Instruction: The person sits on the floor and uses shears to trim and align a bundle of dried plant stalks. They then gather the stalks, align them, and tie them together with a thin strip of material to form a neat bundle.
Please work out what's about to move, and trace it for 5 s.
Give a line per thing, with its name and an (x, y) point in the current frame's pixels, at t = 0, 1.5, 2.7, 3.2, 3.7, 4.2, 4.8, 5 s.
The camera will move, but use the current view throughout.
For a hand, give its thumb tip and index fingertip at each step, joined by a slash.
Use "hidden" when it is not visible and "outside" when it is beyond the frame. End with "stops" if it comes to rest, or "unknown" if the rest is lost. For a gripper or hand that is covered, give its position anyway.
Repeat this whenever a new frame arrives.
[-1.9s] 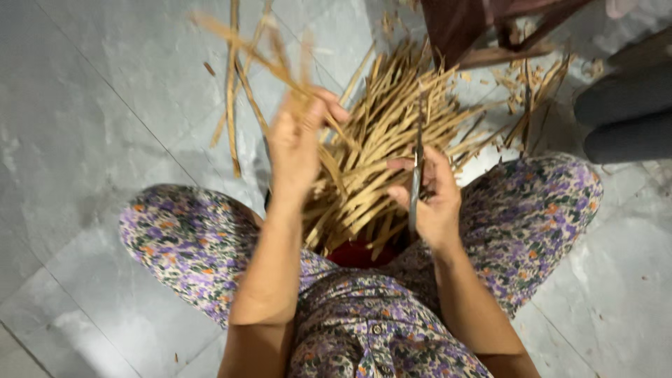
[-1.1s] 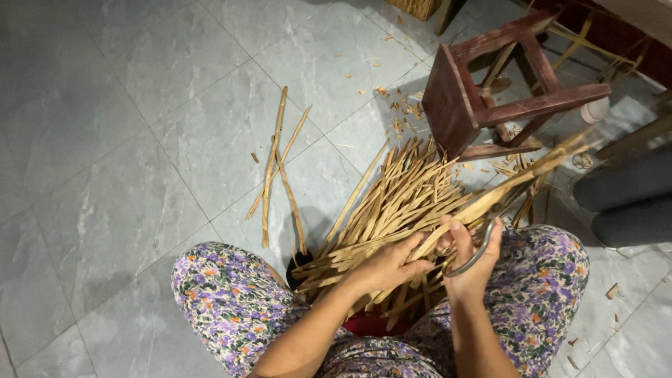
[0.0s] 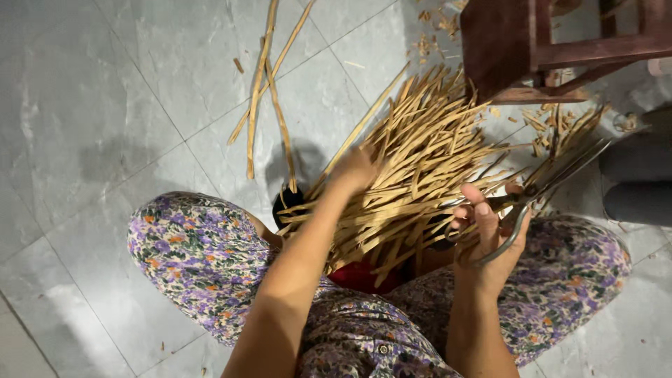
metal shears: (528, 196) (437, 186) (505, 195) (516, 196) (552, 206) (495, 178) (466, 158) (465, 160)
single dried stalk: (280, 121) (383, 117) (502, 195) (508, 205) (476, 173) hidden hidden hidden
pair of long dried stalks: (258, 84) (258, 84) (258, 84) (258, 84) (258, 84) (258, 84) (272, 55) (284, 67)
left hand: (392, 158)/(373, 143) (392, 123)/(405, 118) (455, 202)/(455, 217) (462, 211)/(464, 225) (454, 183)/(463, 188) (357, 108)/(346, 93) (266, 126)/(236, 110) (272, 128)/(259, 120)
right hand: (485, 203)/(509, 185) (413, 197)/(429, 178) (474, 213)/(496, 182) (484, 212)/(501, 186) (531, 220)/(533, 194) (478, 190)/(479, 173) (455, 168)/(451, 158) (449, 172)/(447, 166)

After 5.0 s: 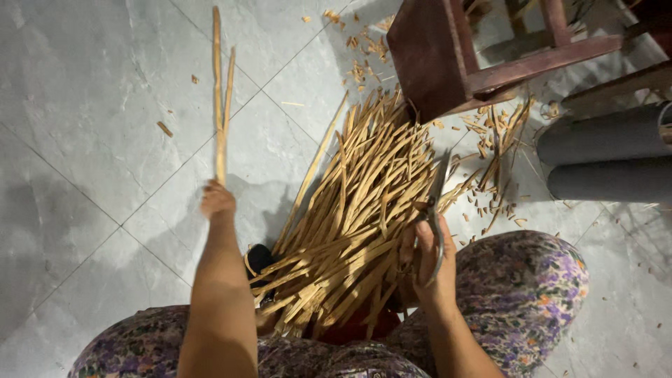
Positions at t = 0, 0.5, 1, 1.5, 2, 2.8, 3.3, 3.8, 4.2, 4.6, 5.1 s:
metal shears: (433, 208) (415, 218) (394, 219) (339, 270) (411, 237) (450, 254) (486, 247) (519, 250) (527, 256) (522, 252) (507, 242)
pair of long dried stalks: (222, 121) (309, 128) (401, 180) (310, 178) (335, 239) (417, 272) (418, 272) (426, 278) (428, 280) (426, 281) (403, 263)
left hand: (221, 180)/(205, 174) (312, 138)/(312, 135) (388, 205)/(391, 203) (318, 134)/(314, 116) (339, 205)/(351, 201) (402, 262)/(409, 259) (400, 265)/(407, 262) (397, 275)/(399, 274) (400, 277)/(394, 287) (399, 278)/(398, 282) (379, 263)/(382, 261)
right hand: (421, 225)/(416, 214) (394, 229)/(402, 205) (379, 234)/(394, 206) (328, 291)/(333, 255) (393, 248)/(397, 221) (428, 270)/(437, 236) (464, 269)/(464, 235) (498, 280)/(498, 232) (509, 291)/(505, 235) (505, 276)/(500, 239) (481, 266)/(479, 236)

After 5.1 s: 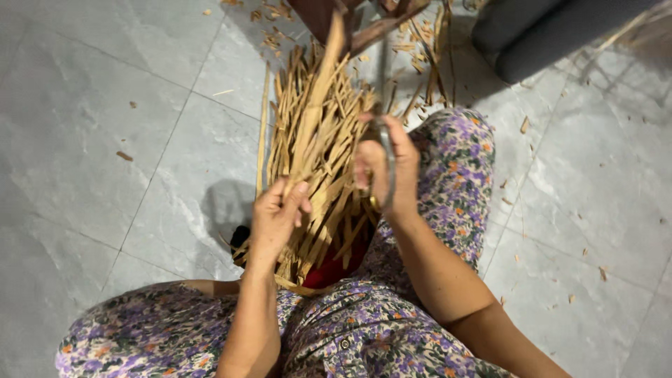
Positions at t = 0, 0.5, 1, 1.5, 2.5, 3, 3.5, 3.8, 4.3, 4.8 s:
metal shears: (380, 113) (364, 147) hidden hidden hidden hidden hidden hidden hidden hidden
pair of long dried stalks: (298, 168) (250, 131) (295, 178) (295, 181) hidden hidden hidden hidden hidden hidden
thick bundle of dried stalks: hidden hidden (318, 153) (317, 158) (309, 159) (304, 156) (286, 140) (277, 125) (283, 124) (246, 119)
left hand: (302, 186)/(309, 185) (271, 128)/(272, 121) (329, 187)/(288, 151) (316, 178)/(275, 155) (309, 186)/(297, 162) (307, 171)/(278, 159) (293, 171)/(271, 139) (289, 166)/(251, 119) (289, 151)/(250, 116) (255, 162)/(206, 118)
right hand: (362, 143)/(360, 120) (350, 172)/(346, 139) (425, 167)/(430, 174) (438, 162)/(439, 166) (308, 150)/(334, 145) (315, 147)/(329, 156) (302, 130)/(291, 131) (295, 121)/(290, 119) (298, 117)/(302, 110) (234, 138)/(262, 87)

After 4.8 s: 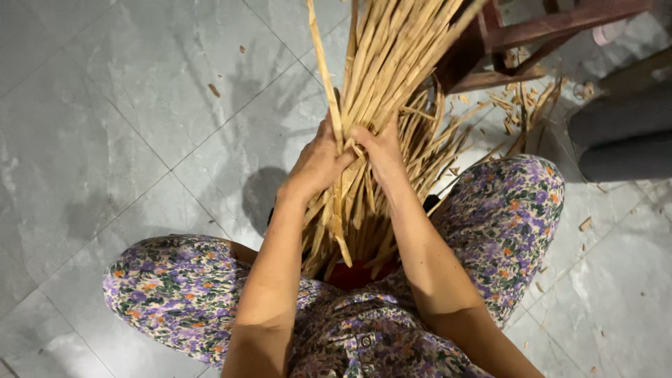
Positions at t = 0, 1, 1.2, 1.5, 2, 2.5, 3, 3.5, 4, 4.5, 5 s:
thick bundle of dried stalks: (362, 116) (267, 117) (277, 116) (273, 112) (252, 112) (259, 112) (264, 117) (271, 116) (269, 105) stops
left hand: (353, 155)/(332, 101) (280, 144)/(259, 94) (294, 147)/(270, 98) (291, 137)/(276, 102) (271, 114)/(259, 91) (280, 132)/(236, 79) (291, 153)/(247, 97) (293, 147)/(253, 106) (291, 136)/(253, 88) (283, 129)/(238, 87) (295, 140)/(272, 97)
right hand: (352, 128)/(385, 95) (260, 159)/(257, 121) (270, 138)/(269, 120) (268, 161)/(259, 101) (297, 124)/(307, 97) (263, 144)/(259, 107) (271, 151)/(282, 79) (270, 154)/(269, 88) (262, 140)/(266, 85) (254, 131)/(260, 88) (260, 135)/(266, 97)

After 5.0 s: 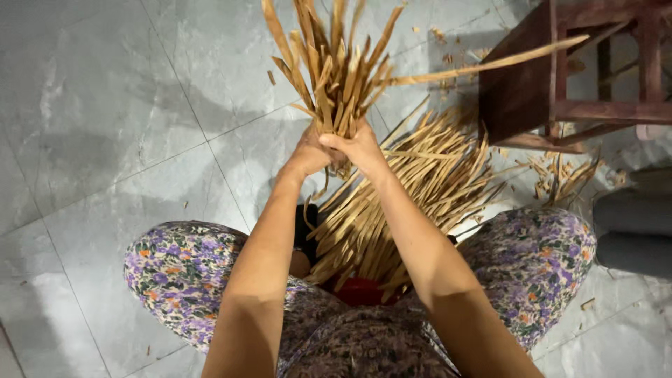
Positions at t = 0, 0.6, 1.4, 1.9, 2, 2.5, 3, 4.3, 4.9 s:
thick bundle of dried stalks: (336, 110) (327, 116) (336, 124) (316, 121) (307, 119) (341, 124) (316, 100) (314, 109) (324, 118)
left hand: (347, 151)/(338, 107) (336, 137)/(331, 119) (344, 143)/(335, 120) (322, 143)/(318, 119) (319, 138)/(314, 116) (358, 151)/(355, 109) (344, 116)/(336, 90) (333, 106)/(321, 87) (346, 138)/(320, 95)
right hand: (322, 139)/(334, 106) (367, 127)/(378, 84) (549, 56)/(514, 51) unknown

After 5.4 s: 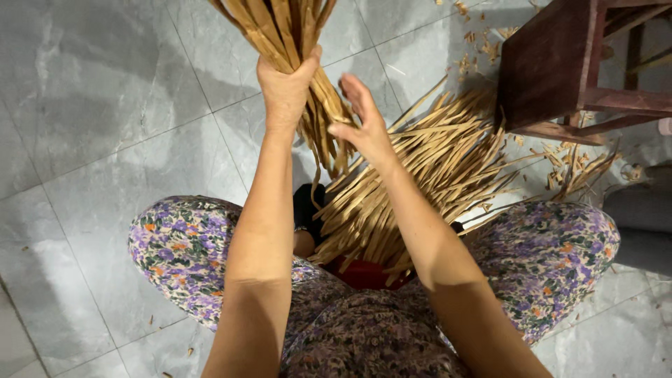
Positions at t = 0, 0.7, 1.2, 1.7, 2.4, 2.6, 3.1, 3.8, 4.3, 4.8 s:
thick bundle of dried stalks: (296, 68) (252, 76) (268, 132) (283, 130) stops
smaller bundle of dried stalks: hidden hidden hidden (386, 169) (393, 162) (391, 163) (388, 137) (378, 121) (386, 113) (394, 114)
left hand: (318, 49)/(306, 38) (270, 38)/(247, 20) (276, 142)/(253, 130) (362, 133)/(342, 92) (390, 179)/(374, 168) (395, 179)/(384, 174) (394, 155)/(391, 139) (379, 145)/(370, 98) (389, 144)/(378, 81) (387, 147)/(377, 72)
right hand: (325, 128)/(344, 76) (333, 178)/(340, 156) (413, 164)/(414, 158) (407, 178)/(414, 171) (393, 184)/(395, 175) (392, 177)/(401, 165) (394, 154)/(409, 132) (373, 143)/(373, 117) (366, 136)/(379, 107) (362, 136)/(374, 115)

